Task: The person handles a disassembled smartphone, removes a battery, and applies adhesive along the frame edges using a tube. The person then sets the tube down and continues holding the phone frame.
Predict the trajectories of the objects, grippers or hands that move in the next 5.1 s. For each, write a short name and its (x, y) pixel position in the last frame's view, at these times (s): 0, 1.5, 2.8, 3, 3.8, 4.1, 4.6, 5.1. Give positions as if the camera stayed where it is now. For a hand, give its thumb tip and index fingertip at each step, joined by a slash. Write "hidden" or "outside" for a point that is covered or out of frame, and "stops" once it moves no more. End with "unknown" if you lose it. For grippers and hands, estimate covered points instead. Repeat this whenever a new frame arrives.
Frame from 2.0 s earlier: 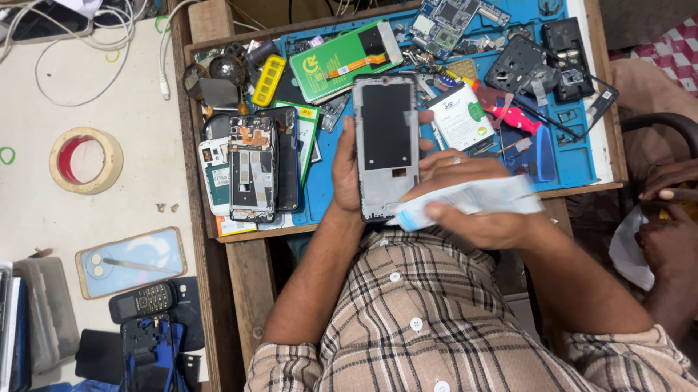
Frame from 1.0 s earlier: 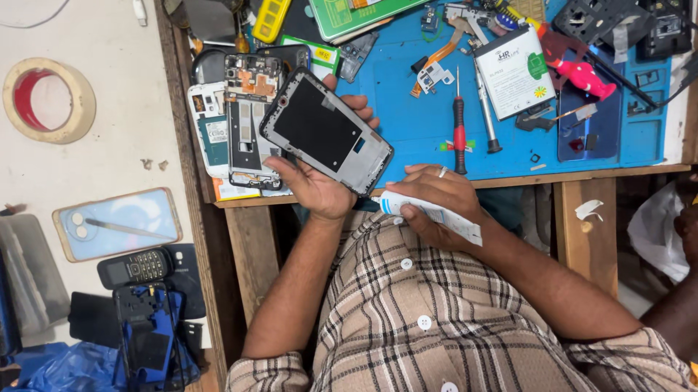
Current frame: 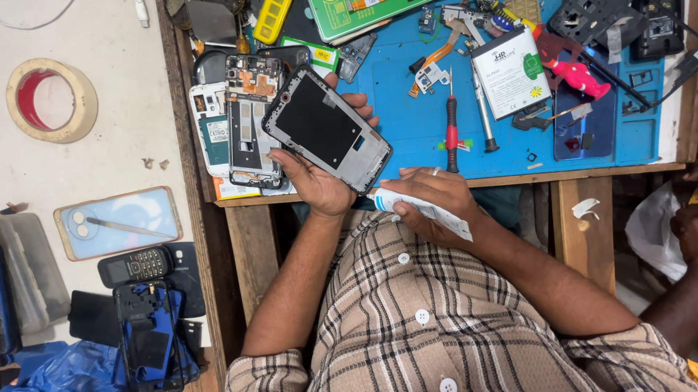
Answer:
white and blue adhesive tube: (421, 211) (426, 207) (431, 199) (434, 197) (435, 197) (437, 191) stops
right hand: (395, 203)/(386, 185) (401, 193)/(394, 175) (405, 186)/(401, 165) (408, 183)/(404, 164) (408, 183)/(402, 165) (410, 176)/(406, 158) (413, 174)/(409, 156) (413, 172)/(410, 154)

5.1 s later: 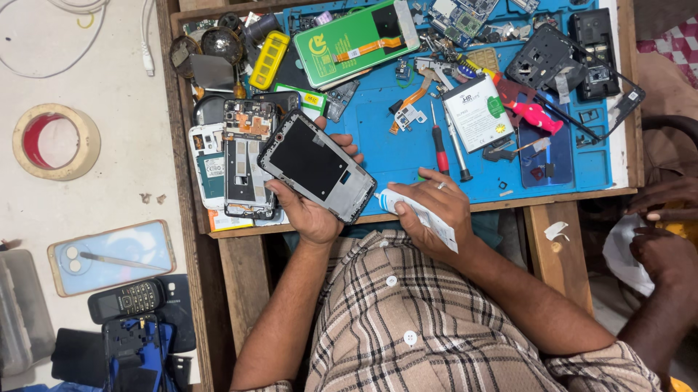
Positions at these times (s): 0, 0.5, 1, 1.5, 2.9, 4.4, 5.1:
gray smartphone frame with black panel: (317, 167) (318, 165) (321, 172) (320, 167) (350, 163) (400, 188) (395, 194)
white and blue adhesive tube: (420, 216) (421, 212) (421, 211) (425, 209) (529, 106) (475, 147) (496, 193)
left hand: (263, 185)/(318, 122) (262, 184)/(318, 120) (263, 183)/(320, 120) (266, 183)/(321, 121) (283, 145)/(366, 106) (341, 162)/(408, 145) (342, 153)/(401, 138)
right hand: (395, 202)/(391, 186) (396, 199)/(394, 181) (400, 195)/(397, 182) (402, 194)/(397, 181) (512, 88)/(477, 81) (439, 137)/(429, 116) (460, 187)/(438, 168)

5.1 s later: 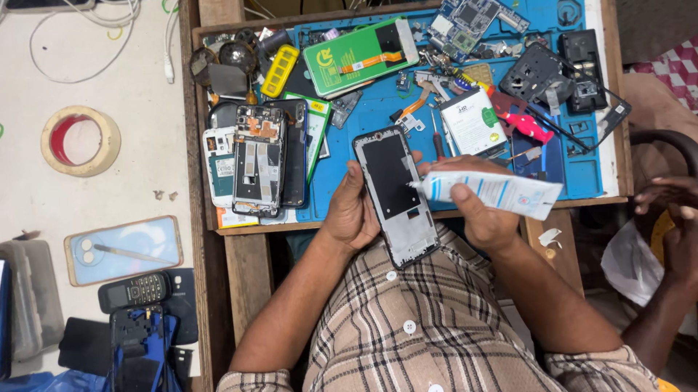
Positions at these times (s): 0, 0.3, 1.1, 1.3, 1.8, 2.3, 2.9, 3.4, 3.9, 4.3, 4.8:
white and blue adhesive tube: (489, 193) (492, 172) (498, 168) (487, 165) (464, 172) (457, 176) (460, 173) (463, 171) stops
left hand: (346, 158)/(402, 146) (334, 153)/(401, 148) (334, 162)/(400, 153) (346, 178)/(400, 148) (355, 183)/(395, 157) (355, 183)/(396, 162) (353, 181)/(395, 165) stops
right hand: (455, 186)/(435, 171) (463, 166)/(445, 150) (469, 160)/(449, 144) (454, 153)/(438, 134) (435, 157)/(426, 133) (428, 161)/(425, 135) (431, 157)/(428, 132) (433, 156)/(430, 132) (437, 157)/(433, 131) (435, 156)/(431, 130) (444, 151)/(435, 127)

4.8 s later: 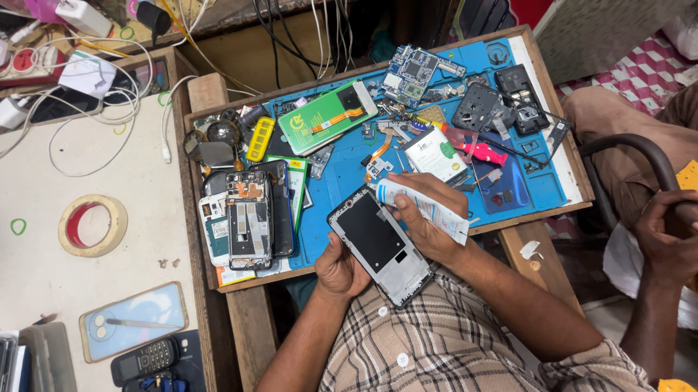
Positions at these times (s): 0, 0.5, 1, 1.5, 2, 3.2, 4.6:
gray smartphone frame with black panel: (381, 246) (381, 245) (381, 245) (383, 245) (384, 245) (391, 219) (374, 236)
white and blue adhesive tube: (422, 208) (421, 210) (424, 208) (428, 205) (427, 206) (468, 178) hidden
left hand: (331, 233)/(364, 212) (332, 234)/(364, 212) (332, 234)/(365, 210) (334, 236)/(373, 202) (337, 237)/(375, 203) (378, 263)/(342, 192) (343, 224)/(371, 203)
right hand: (399, 196)/(390, 176) (394, 200)/(389, 179) (399, 196)/(389, 177) (403, 193)/(393, 178) (402, 193)/(393, 176) (478, 165)/(421, 162) (476, 167)/(459, 167)

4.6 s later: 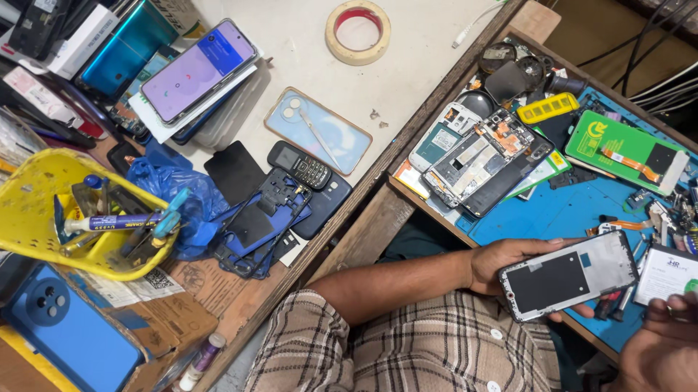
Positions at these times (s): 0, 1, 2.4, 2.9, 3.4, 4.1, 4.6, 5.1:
gray smartphone frame with black panel: (568, 275) (554, 277) (571, 293) stops
white and blue adhesive tube: hidden (664, 322) outside outside (694, 335) (684, 335) (682, 334) (671, 334)
left hand: (559, 240)/(598, 250) (552, 236)/(598, 270) (572, 256)/(615, 276) (570, 257)/(612, 283) (569, 257)/(613, 282) (567, 254)/(612, 283) stops
right hand: outside/(689, 305) (638, 302)/(648, 288) (690, 301)/(692, 283) (694, 303)/(691, 284) (684, 302)/(674, 284) (671, 301)/(668, 281) (670, 300)/(668, 282) (656, 301)/(658, 286)

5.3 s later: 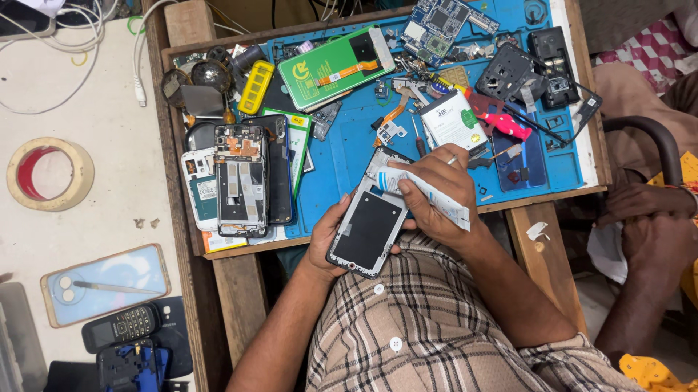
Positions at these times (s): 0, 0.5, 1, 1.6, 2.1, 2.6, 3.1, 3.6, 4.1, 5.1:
white and blue adhesive tube: (423, 193) (422, 198) (417, 201) (414, 207) (409, 211) (409, 213) (404, 221) (403, 223) (399, 224) (393, 232)
left hand: (343, 192)/(389, 184) (346, 192)/(393, 187) (346, 194)/(390, 189) (345, 195)/(383, 191) (344, 195)/(381, 194) (344, 197)/(381, 194) (344, 197)/(383, 191) (344, 197)/(383, 195) stops
right hand: (396, 182)/(393, 166) (393, 183)/(404, 178) (393, 183)/(404, 179) (388, 189)/(400, 185) (384, 195)/(396, 190) (383, 198)/(393, 193) (377, 207)/(386, 199) (375, 212)/(381, 201) (372, 214)/(379, 204) (366, 223)/(372, 211)

